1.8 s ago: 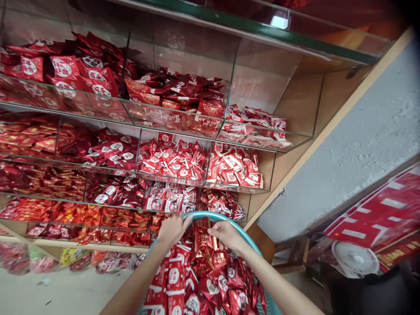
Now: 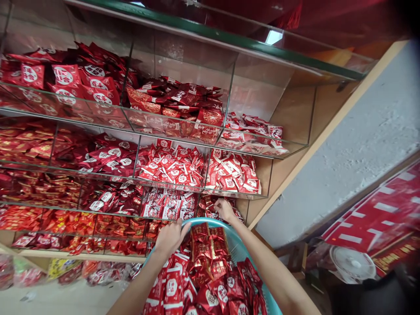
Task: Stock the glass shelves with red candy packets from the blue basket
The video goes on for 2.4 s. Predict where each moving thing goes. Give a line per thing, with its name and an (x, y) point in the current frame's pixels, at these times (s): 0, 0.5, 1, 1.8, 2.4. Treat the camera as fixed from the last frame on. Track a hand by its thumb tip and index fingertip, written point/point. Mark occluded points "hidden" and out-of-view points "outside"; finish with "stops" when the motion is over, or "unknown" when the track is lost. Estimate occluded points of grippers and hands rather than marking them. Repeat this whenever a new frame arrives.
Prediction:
right hand: (217, 205)/(216, 207) (239, 211)/(234, 211) unknown

